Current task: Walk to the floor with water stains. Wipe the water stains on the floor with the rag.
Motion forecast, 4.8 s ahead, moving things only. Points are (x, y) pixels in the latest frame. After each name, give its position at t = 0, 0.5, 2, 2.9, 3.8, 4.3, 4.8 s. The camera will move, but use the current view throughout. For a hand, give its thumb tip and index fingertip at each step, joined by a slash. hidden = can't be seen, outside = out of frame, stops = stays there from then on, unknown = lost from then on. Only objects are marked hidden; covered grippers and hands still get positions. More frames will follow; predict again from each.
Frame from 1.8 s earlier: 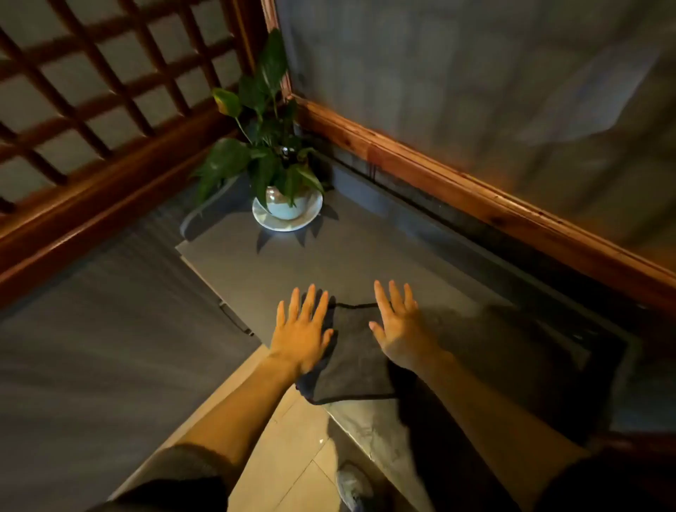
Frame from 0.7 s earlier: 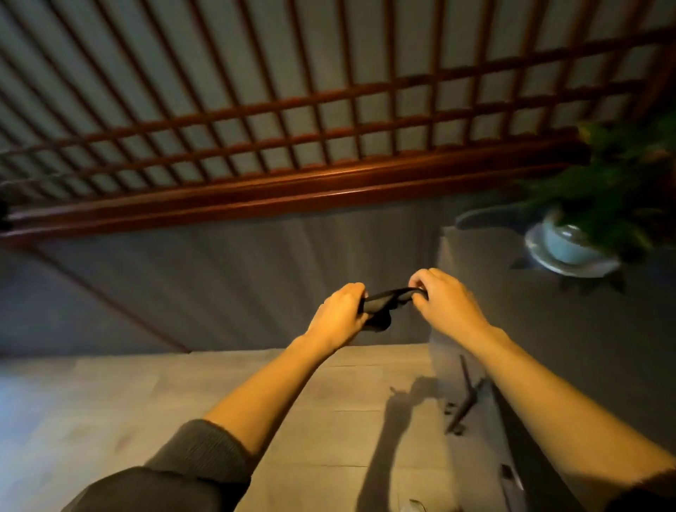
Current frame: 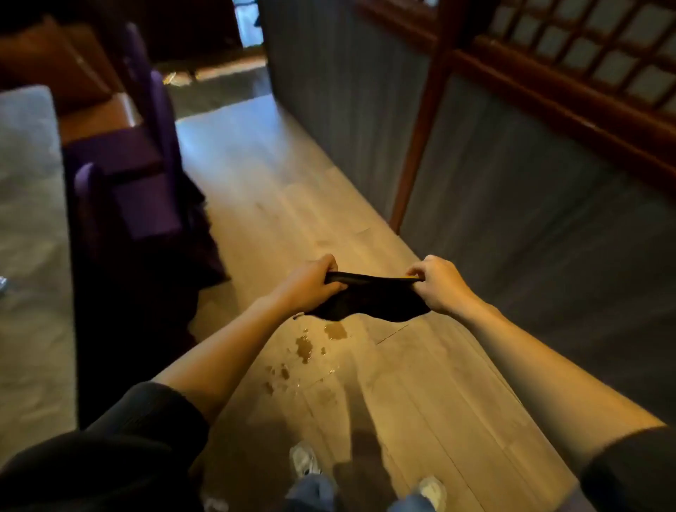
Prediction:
yellow and gray rag: (370, 296) (270, 308) (273, 381) (267, 360) (304, 387) (307, 366) (303, 342)
left hand: (344, 284)/(333, 280) (239, 309)/(236, 306) (273, 388)/(264, 379) (266, 365)/(257, 355) (300, 391)/(291, 379) (300, 364)/(291, 351) (297, 341)/(290, 327)
right hand: (418, 282)/(405, 284) (301, 287)/(289, 291) (281, 391)/(277, 379) (272, 368)/(271, 354) (309, 393)/(311, 378) (311, 370)/(316, 356) (305, 348)/(311, 333)

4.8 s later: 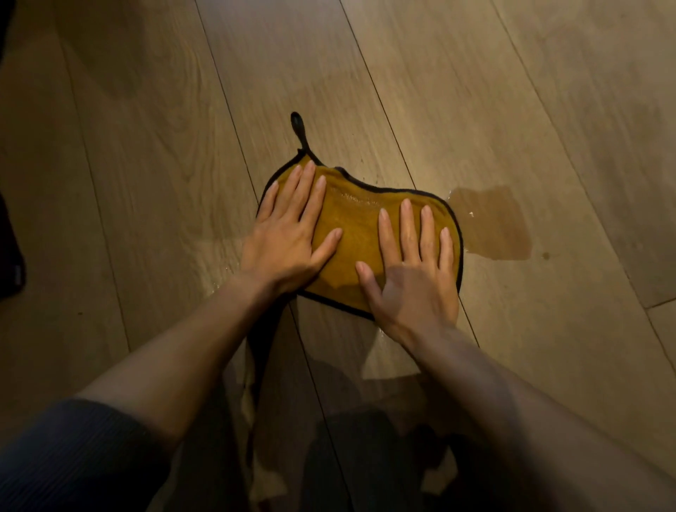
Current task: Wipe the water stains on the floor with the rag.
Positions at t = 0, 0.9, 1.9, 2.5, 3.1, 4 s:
yellow and gray rag: (357, 238) (363, 252) (449, 268) (448, 179) (402, 246) (417, 190)
left hand: (337, 229)/(317, 174) (351, 259)/(354, 211) (433, 258)/(424, 204) (449, 188)/(436, 131) (386, 246)/(353, 193) (479, 138)/(470, 93)
right hand: (365, 261)/(392, 211) (359, 275)/(376, 224) (467, 272)/(520, 236) (452, 176)/(466, 125) (407, 260)/(436, 212) (354, 285)/(380, 232)

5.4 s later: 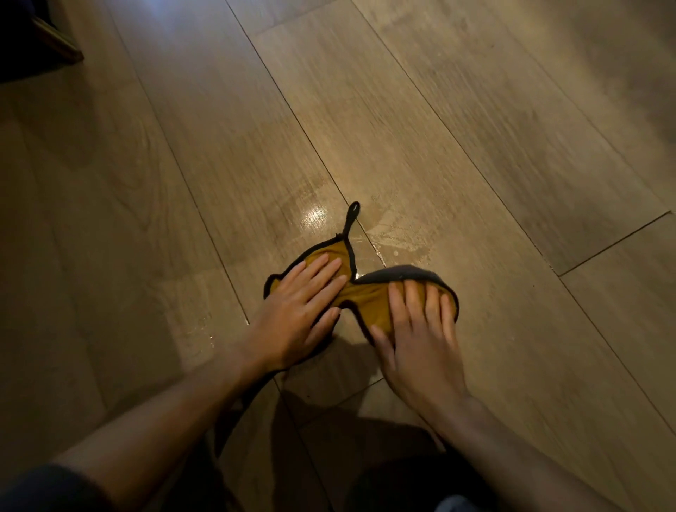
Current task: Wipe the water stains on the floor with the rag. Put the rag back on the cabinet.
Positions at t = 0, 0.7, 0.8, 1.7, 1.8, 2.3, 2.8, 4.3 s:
yellow and gray rag: (357, 292) (326, 323) (323, 330) (346, 289) (342, 299) (325, 271) hidden hidden
left hand: (336, 305)/(342, 273) (309, 346)/(313, 307) (302, 347)/(299, 306) (331, 294)/(340, 268) (323, 305)/(328, 285) (279, 250)/(286, 242) unknown
right hand: (376, 324)/(396, 287) (336, 334)/(330, 294) (350, 348)/(344, 306) (372, 317)/(374, 274) (375, 309)/(367, 271) (375, 239)/(348, 234) unknown

